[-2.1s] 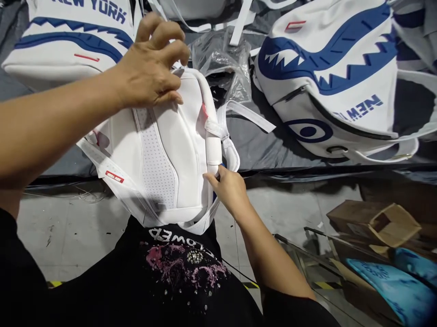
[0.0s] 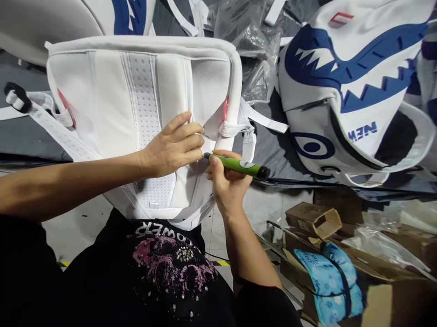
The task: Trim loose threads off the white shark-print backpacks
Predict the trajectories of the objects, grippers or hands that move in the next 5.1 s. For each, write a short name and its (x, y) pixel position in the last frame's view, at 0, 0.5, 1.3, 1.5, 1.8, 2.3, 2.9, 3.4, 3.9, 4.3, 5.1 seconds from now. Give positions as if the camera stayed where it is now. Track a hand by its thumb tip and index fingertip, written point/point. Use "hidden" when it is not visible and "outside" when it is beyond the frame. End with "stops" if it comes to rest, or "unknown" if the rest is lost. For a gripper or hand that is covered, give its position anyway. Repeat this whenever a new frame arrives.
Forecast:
white shark-print backpack: (147, 127) (148, 135) (190, 214) (191, 194) (192, 191) (187, 189) (185, 181) (187, 178) (186, 178) (180, 177) (192, 178)
green and black thread-trimming pen: (237, 165) (232, 162) (212, 218) (212, 218) (218, 197) (212, 177) (211, 175) (203, 173) (206, 174) (218, 170) (198, 169)
left hand: (195, 153)/(194, 157) (196, 149)/(192, 145) (168, 171)/(175, 162) (175, 157)/(203, 110) (178, 158)/(213, 109) (183, 148)/(214, 115) (193, 153)/(223, 109) (199, 156)/(219, 109) (197, 154)/(219, 107) (195, 151)/(233, 109) (189, 154)/(220, 111)
right hand: (210, 156)/(210, 155) (208, 157)/(208, 155) (195, 194)/(191, 182) (189, 201)/(187, 192) (195, 193)/(200, 172) (197, 180)/(191, 167) (201, 175)/(192, 163) (193, 171)/(186, 161) (197, 173)/(190, 164) (206, 170)/(196, 162) (191, 170)/(183, 164)

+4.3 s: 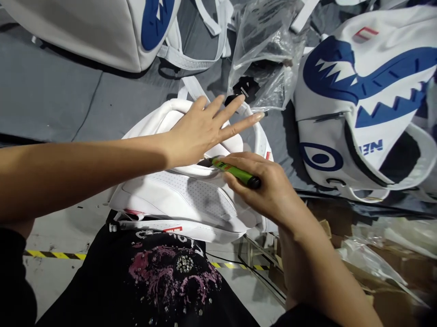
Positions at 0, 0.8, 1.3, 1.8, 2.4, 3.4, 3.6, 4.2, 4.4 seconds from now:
white shark-print backpack: (195, 177) (207, 179) (215, 181) (218, 182) (220, 180) (204, 185) (203, 186) (209, 186) (208, 188)
green and black thread-trimming pen: (237, 174) (215, 171) (206, 169) (203, 169) (201, 169) (331, 141) (263, 85) (285, 85) (325, 120)
small black tag card: hidden hidden hidden hidden hidden hidden hidden (263, 82) (282, 100)
left hand: (211, 152)/(259, 113) (206, 155)/(245, 113) (177, 151)/(223, 108) (180, 155)/(220, 112) (172, 147)/(210, 101) (160, 136)/(205, 106) (159, 136)/(203, 107) (160, 136)/(203, 106) (165, 142)/(208, 105)
right hand: (224, 173)/(213, 163) (209, 171)/(199, 164) (197, 169)/(190, 156) (191, 168)/(184, 157) (192, 169)/(185, 157) (294, 120)/(280, 104) (255, 96)/(257, 91) (280, 91)/(270, 88) (289, 108)/(280, 105)

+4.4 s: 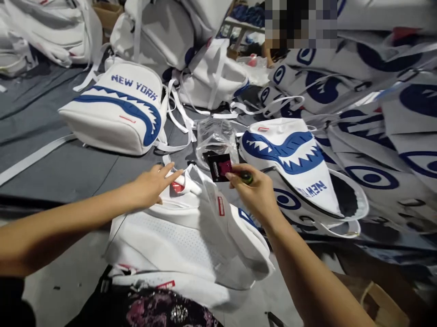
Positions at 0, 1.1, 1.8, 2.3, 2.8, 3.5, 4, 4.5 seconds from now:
white shark-print backpack: (191, 232) (178, 241) (176, 234) (183, 229) (174, 233) (174, 238) (205, 257) hidden
green and black thread-trimming pen: (244, 177) (154, 195) (151, 197) (161, 213) (168, 196) (199, 218) (233, 291) hidden
left hand: (157, 196)/(183, 171) (145, 215)/(139, 185) (144, 218)/(138, 192) (138, 221)/(141, 216) (140, 216)/(129, 185) (143, 210)/(136, 188) (167, 249)/(179, 224) unknown
right hand: (224, 172)/(222, 170) (146, 199)/(147, 197) (147, 203)/(147, 207) (157, 217)/(153, 211) (136, 206)/(137, 207) (196, 210)/(191, 212) (225, 304)/(220, 301) (178, 86)/(167, 63)

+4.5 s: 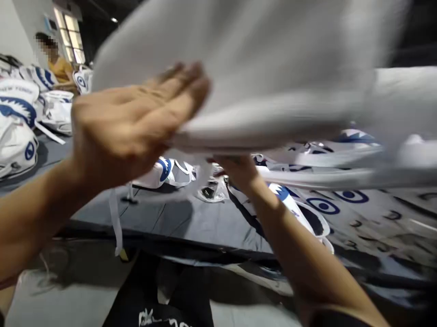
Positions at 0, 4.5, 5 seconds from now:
white shark-print backpack: (246, 82) (182, 159) (182, 159)
white shark-print backpack: (295, 207) (186, 225) (186, 224)
left hand: (182, 111)/(184, 95) (214, 262)/(206, 261) (208, 224)/(202, 215)
right hand: (203, 155)/(197, 147) (210, 212)/(210, 201) (212, 221)/(212, 209)

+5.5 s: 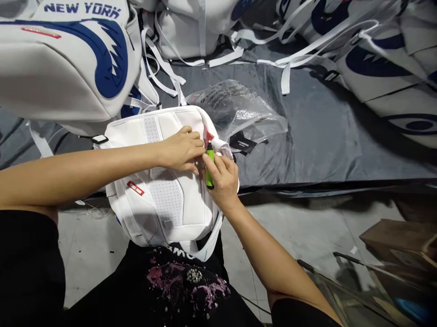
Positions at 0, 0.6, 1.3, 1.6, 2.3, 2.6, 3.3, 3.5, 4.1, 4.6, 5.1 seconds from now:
white shark-print backpack: (169, 177) (166, 174) (166, 176) (163, 178) (158, 177) (158, 179) (157, 185) (157, 186) (150, 179) (153, 173) (152, 168)
green and black thread-trimming pen: (210, 166) (211, 166) (211, 169) (202, 145) (205, 154) (187, 152) (184, 150) (183, 148) (201, 143) (230, 180) (222, 181)
left hand: (196, 172)/(196, 156) (200, 167)/(196, 156) (187, 158)/(192, 146) (185, 155)/(189, 142) (184, 161)/(180, 151) (183, 155)/(181, 149) (159, 119)/(154, 115) (158, 120)/(152, 115) (174, 144)/(178, 129) (193, 178)/(189, 169) (195, 178)/(190, 180)
right hand: (204, 169)/(201, 155) (205, 168)/(202, 154) (203, 169)/(203, 155) (202, 147)/(192, 139) (206, 147)/(200, 141) (189, 145)/(187, 145) (187, 142)/(189, 146) (183, 141)/(187, 144) (198, 127)/(191, 133) (218, 171)/(219, 174) (204, 176)/(207, 175)

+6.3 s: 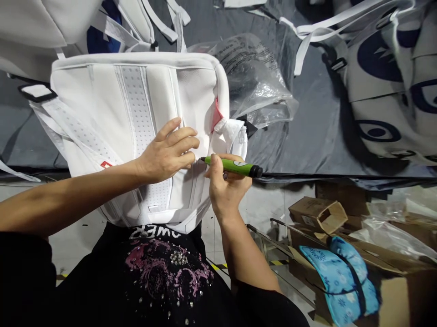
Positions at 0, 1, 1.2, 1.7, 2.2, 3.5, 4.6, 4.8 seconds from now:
white shark-print backpack: (140, 141) (141, 142) (144, 142) (152, 181) (185, 238) (203, 192) (194, 189) (195, 187)
green and black thread-trimming pen: (231, 165) (226, 163) (227, 164) (254, 205) (236, 225) (240, 175) (227, 183) (228, 185)
left hand: (195, 161)/(188, 164) (192, 158)/(188, 158) (192, 158)/(186, 154) (183, 164)/(176, 153) (159, 187)/(170, 180) (195, 160)/(220, 126) (196, 155)/(217, 127) (196, 152)/(217, 126)
right hand: (210, 157)/(211, 159) (208, 155)/(208, 156) (209, 155)/(209, 157) (229, 196)/(225, 176) (213, 216)/(209, 197) (229, 175)/(225, 160) (219, 184)/(209, 178) (221, 185)/(211, 177)

